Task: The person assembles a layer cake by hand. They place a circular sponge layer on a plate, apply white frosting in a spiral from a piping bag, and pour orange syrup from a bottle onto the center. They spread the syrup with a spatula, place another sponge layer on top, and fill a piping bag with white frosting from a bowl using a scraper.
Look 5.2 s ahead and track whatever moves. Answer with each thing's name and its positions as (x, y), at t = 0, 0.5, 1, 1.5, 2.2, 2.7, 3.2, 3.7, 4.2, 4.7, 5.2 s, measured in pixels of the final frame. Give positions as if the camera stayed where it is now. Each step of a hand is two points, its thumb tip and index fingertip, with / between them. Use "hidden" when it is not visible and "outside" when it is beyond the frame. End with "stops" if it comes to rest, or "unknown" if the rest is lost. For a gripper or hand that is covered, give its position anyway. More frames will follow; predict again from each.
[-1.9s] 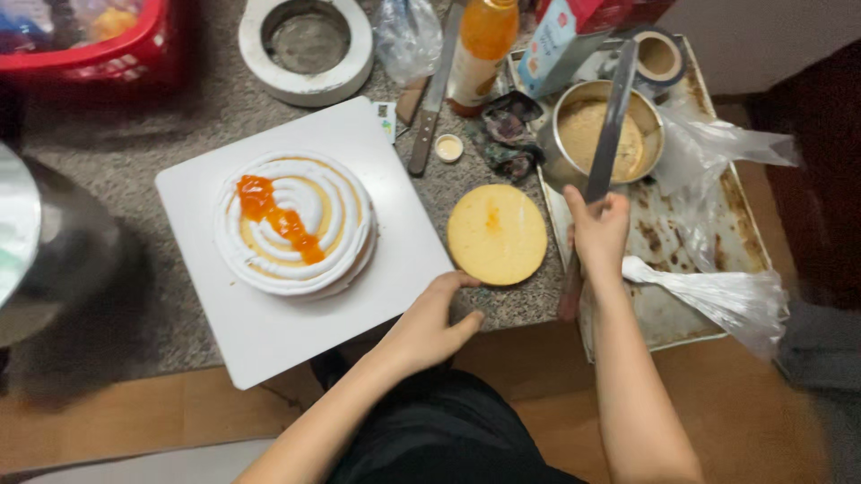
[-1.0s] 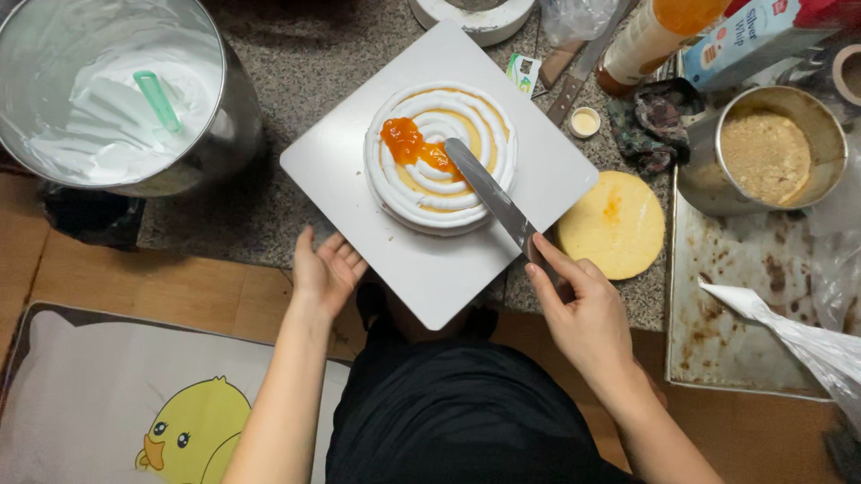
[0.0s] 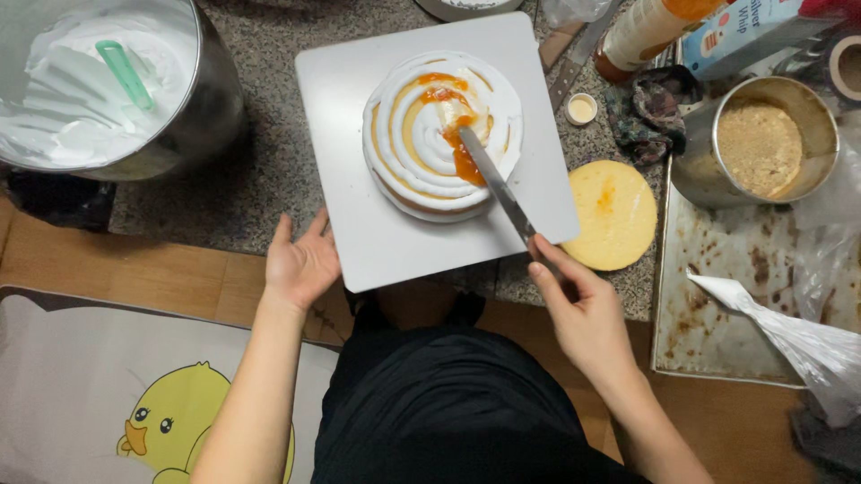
long metal spatula with wooden handle: (527, 231) (505, 221) (492, 224) (487, 232) (541, 221) (553, 223) (551, 223) (543, 212) (533, 219) (523, 233) (519, 228)
left hand: (287, 213)/(347, 202) (307, 223)/(350, 208) (314, 224)/(365, 217) (339, 228)/(375, 221) (325, 219)/(365, 211) (312, 219)/(368, 211) (319, 223)/(373, 215) (318, 226)/(372, 219) (324, 223)/(377, 219) (347, 228)/(381, 220) (335, 223)/(389, 223)
right hand: (532, 268)/(536, 237) (516, 262)/(516, 230) (501, 262)/(508, 227) (502, 272)/(506, 239) (540, 260)/(551, 226) (549, 255)/(561, 220) (544, 252)/(559, 217) (536, 244)/(550, 209) (529, 254)/(540, 220) (523, 268)/(535, 233) (520, 269)/(531, 232)

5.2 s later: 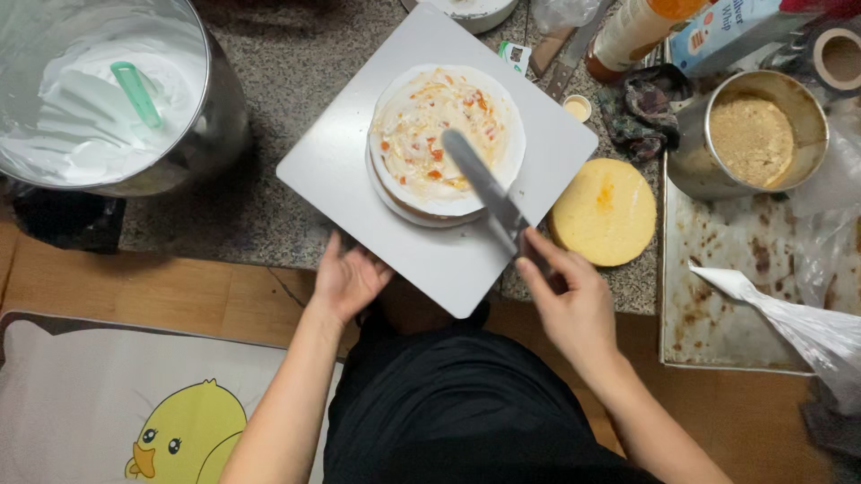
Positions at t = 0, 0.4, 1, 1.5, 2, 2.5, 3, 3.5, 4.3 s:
long metal spatula with wooden handle: (517, 229) (541, 204) (488, 243) (510, 249) (508, 248) (592, 269) (581, 275) (596, 302) (741, 179)
white square cake board: (437, 160) (445, 162) (436, 155) (431, 159) (427, 157) (408, 158) (402, 151) (401, 154) (418, 156)
frosted layer cake stack: (447, 144) (453, 143) (443, 139) (434, 143) (429, 143) (406, 141) (392, 137) (387, 140) (406, 146)
left hand: (336, 232)/(389, 231) (333, 228)/(381, 228) (349, 237)/(380, 231) (342, 236)/(396, 238) (347, 240)/(386, 234) (351, 246)/(379, 237) (438, 246)/(464, 245) (457, 239)/(480, 239) (531, 241)/(548, 245)
right hand: (519, 268)/(529, 232) (535, 238)/(548, 205) (492, 277)/(497, 241) (518, 286)/(527, 250) (516, 287)/(523, 251) (603, 270)/(592, 256) (588, 289)/(599, 271) (629, 285)/(605, 286) (751, 191)/(779, 173)

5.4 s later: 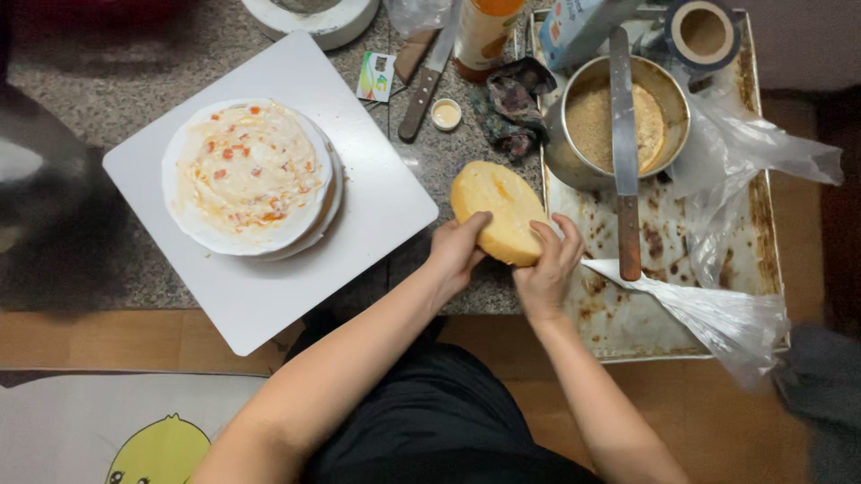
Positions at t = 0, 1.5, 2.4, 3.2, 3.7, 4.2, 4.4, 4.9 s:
white square cake board: (272, 192) (272, 192) (272, 192) (272, 192) (256, 203) (267, 202) (261, 191) (252, 176)
round yellow sponge layer: (499, 212) (148, 195) (99, 218) (125, 202) (189, 182) (217, 175) (218, 167) (225, 151)
left hand: (484, 214)/(485, 216) (140, 300)/(127, 275) (164, 310)/(118, 270) (118, 242)/(62, 191) (224, 199)/(171, 141) (285, 181)/(247, 118) (275, 177)/(249, 111) (289, 157)/(266, 94)
right hand: (519, 255)/(534, 226) (114, 137)/(133, 113) (82, 223)/(53, 185) (140, 180)/(112, 127) (255, 75)/(249, 36) (371, 177)/(384, 153) (374, 183)/(386, 159) (372, 195)/(389, 172)

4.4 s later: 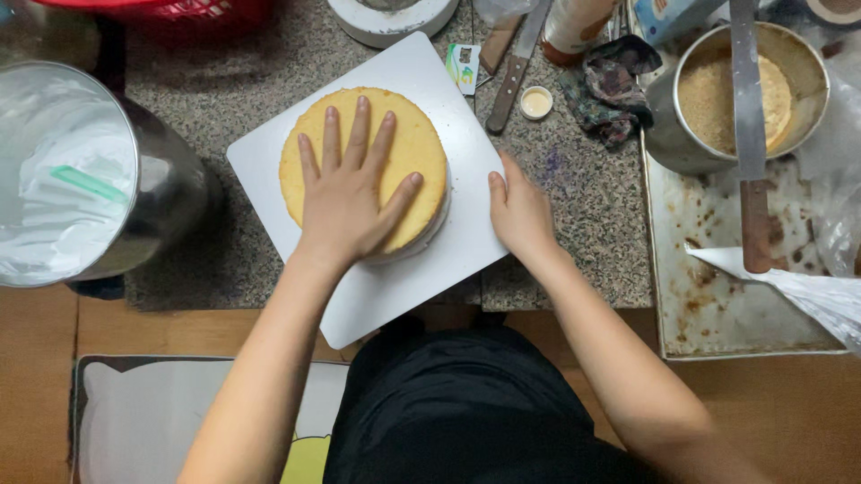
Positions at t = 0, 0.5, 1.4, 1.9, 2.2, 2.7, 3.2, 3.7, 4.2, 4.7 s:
round yellow sponge layer: (363, 172) (364, 157) (351, 159) stops
dark stained cloth: (608, 91) (608, 91) (608, 91) (608, 91) (614, 76) (569, 209) (588, 191) (591, 218) (573, 195) (578, 196)
left hand: (416, 179)/(387, 113) (427, 157)/(401, 94) (484, 161)/(456, 94) (558, 200)/(572, 194) (559, 186)/(576, 181) (556, 157)/(581, 169) (594, 195)/(609, 184) (588, 156)/(592, 143) (552, 204)/(556, 194) (525, 209)/(544, 219)
right hand: (493, 175)/(501, 150) (491, 188)/(504, 163) (553, 183)/(561, 161) (592, 164)/(613, 130) (606, 100)/(623, 67) (583, 238)/(584, 229) (624, 152)/(620, 145) (605, 211)/(622, 194) (619, 157)/(611, 158) (722, 145)/(756, 122)

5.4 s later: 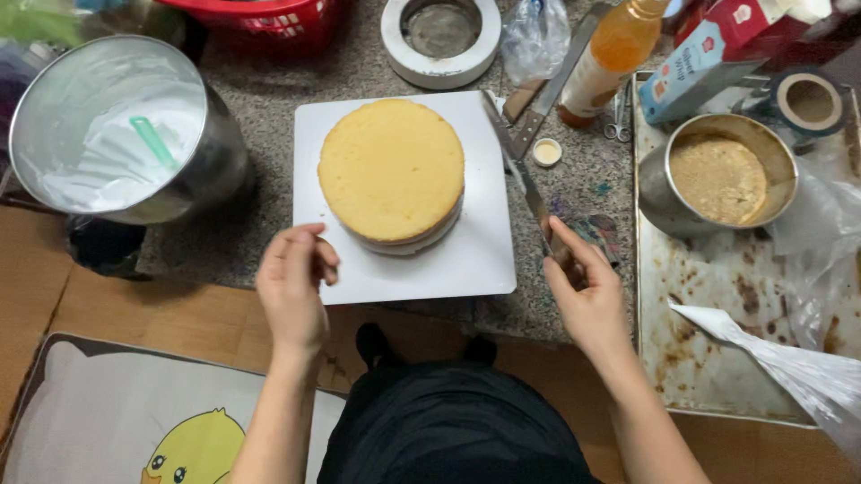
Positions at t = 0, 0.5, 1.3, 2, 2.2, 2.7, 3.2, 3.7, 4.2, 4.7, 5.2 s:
long metal spatula with wooden handle: (541, 215) (532, 225) (711, 201) stops
small white bottle cap: (546, 152) (546, 152) (546, 152) (546, 152) (546, 152) (584, 141) (702, 18) (702, 70) (710, 110) (715, 100) (729, 93)
orange syrup bottle: (608, 59) (608, 59) (608, 59) (608, 59) (608, 59) (608, 59) (622, 45) (624, 123) (634, 139) (638, 137) (642, 136)
left hand: (304, 236)/(324, 232) (263, 247)/(278, 246) (472, 281)/(477, 281) (547, 293)/(550, 292) (568, 277)/(572, 273) (563, 228)/(556, 202) (644, 71)/(591, 18) (649, 148)/(618, 87) (646, 171)/(640, 103) (648, 173)/(639, 101) (654, 172)/(645, 101)
right hand: (546, 266)/(554, 223) (545, 241)/(541, 239) (682, 190)/(743, 183) (627, 223)/(630, 212) (558, 203)/(577, 184) (566, 147)/(598, 129) (684, 39)/outside (703, 101)/(682, 59) (698, 102)/(713, 103) (694, 114)/(719, 66) (703, 121)/(715, 64)

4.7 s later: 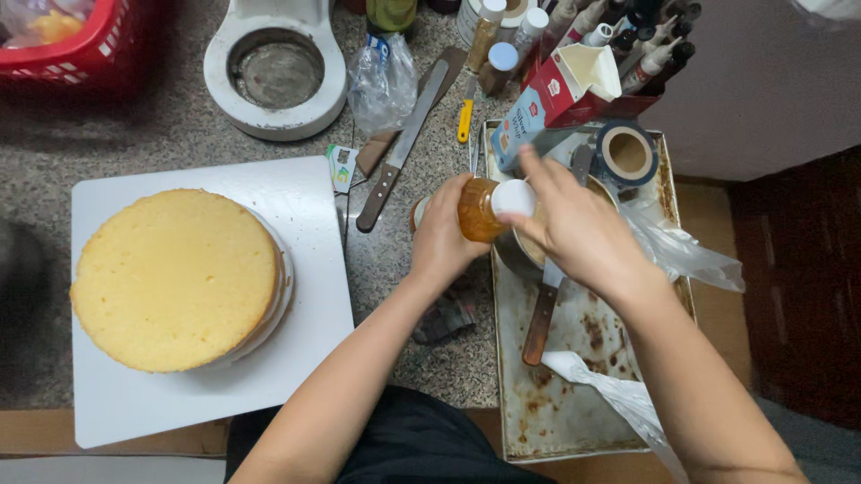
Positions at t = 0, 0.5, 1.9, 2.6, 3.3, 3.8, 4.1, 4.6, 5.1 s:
small white bottle cap: (513, 200) (518, 201) (468, 48) (462, 104) (442, 305) hidden hidden hidden hidden
orange syrup bottle: (472, 210) (476, 210) (454, 96) (440, 124) (440, 124) (440, 124) (440, 124) hidden hidden
plastic piping bag with white frosting: (622, 399) (622, 399) (622, 399) (667, 450) hidden outside outside outside outside
left hand: (487, 246)/(467, 175) (491, 245)/(473, 175) (483, 123)/(420, 81) (516, 410)/(519, 366) outside/(286, 377) outside outside outside outside
right hand: (502, 207)/(524, 155) (507, 219)/(516, 157) (604, 317)/(616, 305) (591, 378)/(584, 374) (388, 479)/(377, 459) outside outside outside outside

